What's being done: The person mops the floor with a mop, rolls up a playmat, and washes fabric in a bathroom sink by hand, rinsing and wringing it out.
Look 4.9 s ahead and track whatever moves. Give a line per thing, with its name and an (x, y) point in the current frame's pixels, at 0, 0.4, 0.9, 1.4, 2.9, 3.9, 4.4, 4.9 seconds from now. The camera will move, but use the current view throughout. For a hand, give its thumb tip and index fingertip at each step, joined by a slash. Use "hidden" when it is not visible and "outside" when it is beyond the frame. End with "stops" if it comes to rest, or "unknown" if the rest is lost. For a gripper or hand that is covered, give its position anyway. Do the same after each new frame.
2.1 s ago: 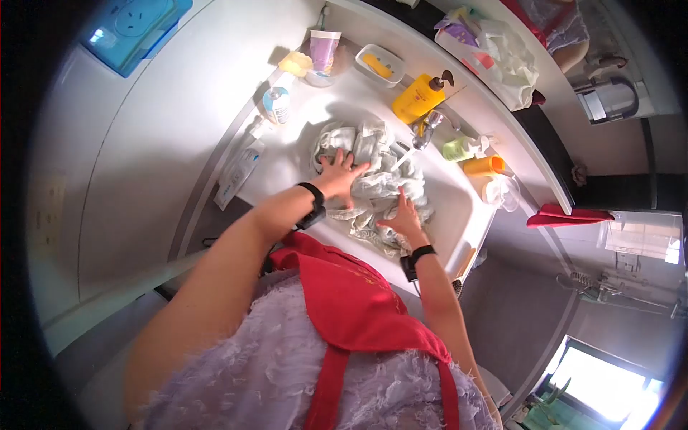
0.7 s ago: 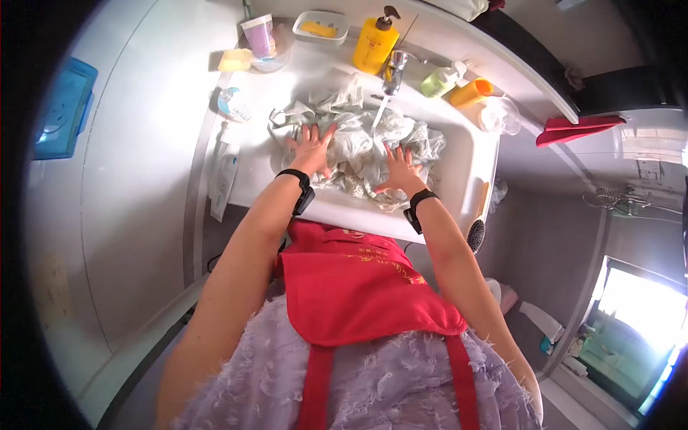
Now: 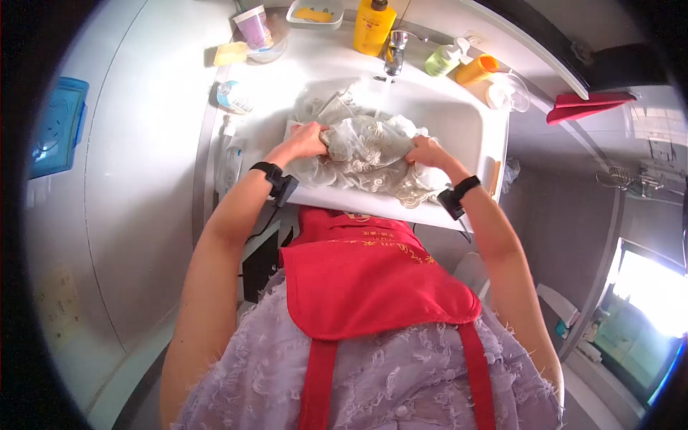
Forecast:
white embroidered sheer fabric: (367, 148) (376, 130) (362, 131) (369, 152) (388, 116) (368, 142) (378, 118) (364, 124)
left hand: (330, 153)/(333, 136) (316, 121)/(314, 79) (340, 162)/(347, 116) (333, 155)/(336, 139) (352, 114)/(359, 85) (349, 147)/(347, 137) (336, 100)/(346, 70) (336, 141)/(349, 107)
right hand: (408, 159)/(410, 153) (429, 122)/(436, 98) (388, 161)/(390, 122) (415, 160)/(405, 146) (440, 132)/(426, 112) (399, 164)/(395, 151) (431, 128)/(428, 103) (390, 151)/(388, 116)

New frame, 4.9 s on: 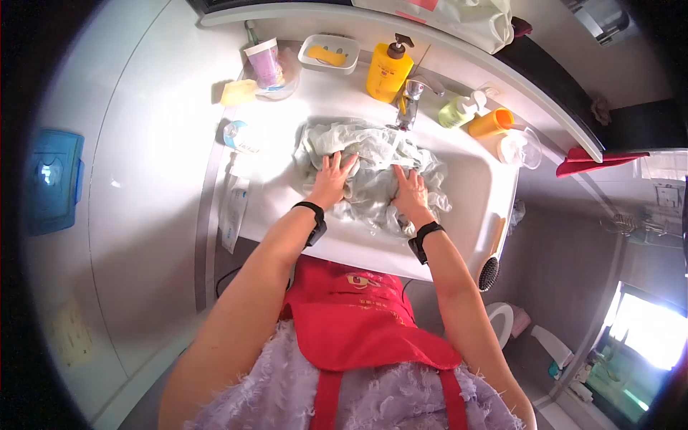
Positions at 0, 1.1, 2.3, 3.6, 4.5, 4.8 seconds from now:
white embroidered sheer fabric: (371, 174) (380, 177) (387, 174) (389, 177) (398, 186) (386, 180)
left hand: (342, 189)/(357, 156) (350, 218)/(369, 166) (353, 213)/(366, 162) (352, 205)/(370, 156) (359, 193)/(376, 148) (365, 203)/(364, 157)
right hand: (396, 203)/(396, 166) (406, 226)/(414, 171) (404, 222)/(406, 170) (397, 217)/(409, 168) (429, 217)/(432, 169) (401, 225)/(409, 175)

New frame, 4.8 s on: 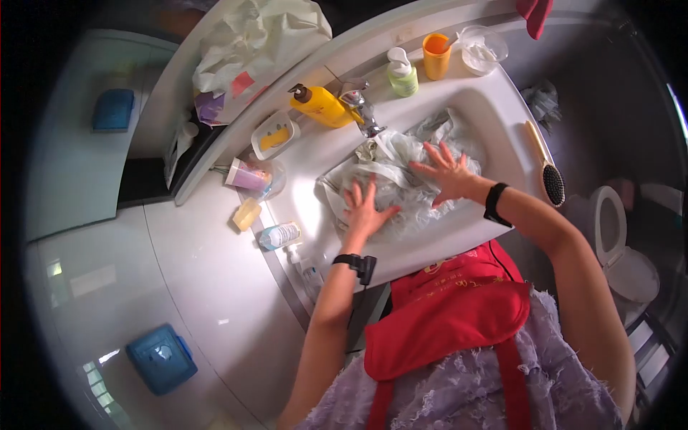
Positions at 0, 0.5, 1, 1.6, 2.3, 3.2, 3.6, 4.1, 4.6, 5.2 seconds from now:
white embroidered sheer fabric: (400, 181) (398, 167) (400, 181) (392, 201) (390, 212) (399, 216) (424, 242) (424, 207) (416, 221) (431, 221)
left hand: (400, 210)/(370, 177) (400, 194)/(382, 182) (401, 229)/(396, 214) (397, 254)/(398, 240) (362, 205)/(346, 184) (282, 182)/(288, 162) (408, 211)/(385, 164) (391, 234)/(393, 208) (357, 204)/(351, 187) (380, 222)/(363, 186)
right hand: (440, 206)/(413, 162) (428, 185)/(406, 157) (456, 207)/(438, 186) (362, 202)/(358, 186) (418, 183)/(405, 183) (516, 131)/(492, 98) (417, 203)/(384, 189) (451, 186)/(439, 149) (438, 189)/(419, 122) (496, 149)/(475, 133)

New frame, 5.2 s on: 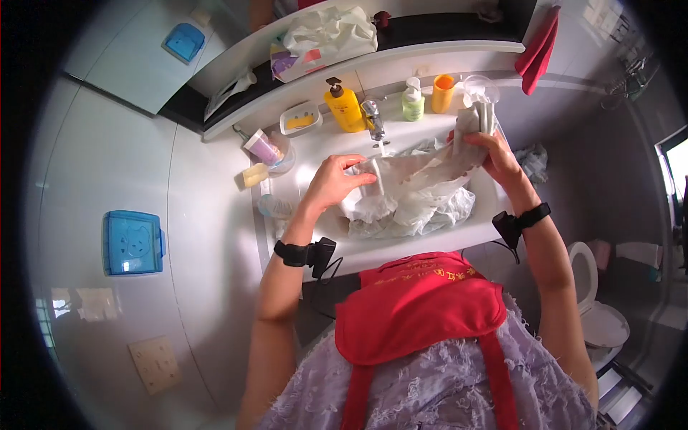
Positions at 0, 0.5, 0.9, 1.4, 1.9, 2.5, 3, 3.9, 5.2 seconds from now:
white embroidered sheer fabric: (415, 188) (413, 183) (408, 192) (415, 181) (417, 183) (444, 174) (448, 174) (420, 181) (435, 182)
left hand: (375, 182)/(368, 156) (398, 171)/(404, 141) (387, 192)/(386, 161) (386, 155)/(395, 149) (396, 166)/(396, 146) (392, 195)/(386, 163) (382, 192)/(388, 179) (411, 130)/(418, 128) (399, 158)/(403, 147)
right hand: (469, 138)/(456, 129) (440, 163)/(410, 129) (419, 172)/(412, 152) (438, 163)/(427, 130) (428, 160)/(429, 121) (489, 153)/(476, 91) (509, 139)/(497, 96) (424, 168)/(418, 114) (470, 161)/(451, 134)

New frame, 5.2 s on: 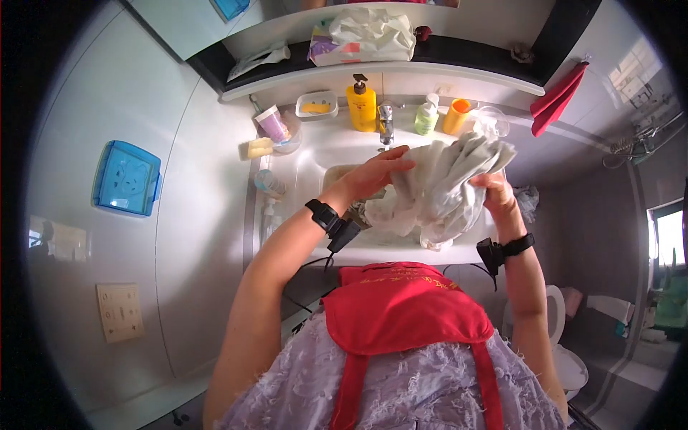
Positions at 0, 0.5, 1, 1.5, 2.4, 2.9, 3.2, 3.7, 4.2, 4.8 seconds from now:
white embroidered sheer fabric: (435, 193) (421, 203) (440, 194) (414, 202) (434, 179) (468, 113) (508, 111) (508, 140) (422, 123) (452, 94)
left hand: (407, 164)/(412, 155) (417, 180)/(418, 174) (404, 184)/(399, 173) (389, 180)/(394, 169) (392, 139)/(398, 125) (422, 187)/(409, 90) (490, 197)/(462, 102) (503, 180)/(497, 155) (360, 104)/(359, 91) unknown
right hand: (474, 181)/(461, 153) (438, 204)/(427, 176) (482, 173)/(469, 144) (444, 235)/(433, 203) (490, 128)/(478, 105) unknown

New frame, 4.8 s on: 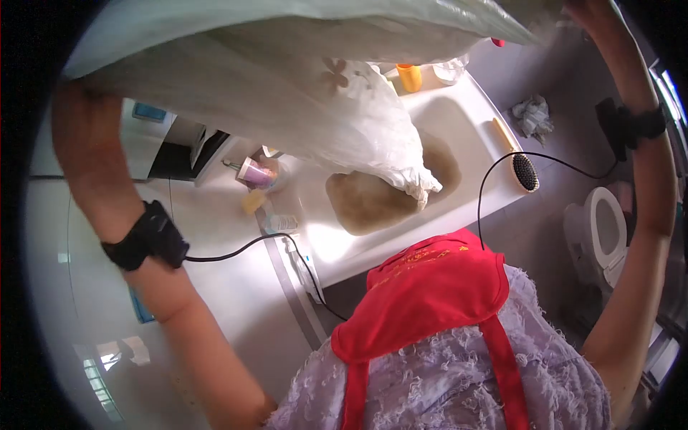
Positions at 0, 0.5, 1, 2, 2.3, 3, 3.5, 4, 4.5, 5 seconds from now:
white embroidered sheer fabric: (306, 97) (326, 119) (378, 182) (381, 177) (380, 173) (331, 117) (281, 116) (309, 186) (387, 176) (386, 175)
left hand: (137, 55)/(109, 26) (199, 160)/(156, 155) (353, 218)/(365, 192) (361, 188)/(361, 169) (333, 178)/(332, 153) (221, 69)/(244, 35) (165, 108)/(172, 67) unknown

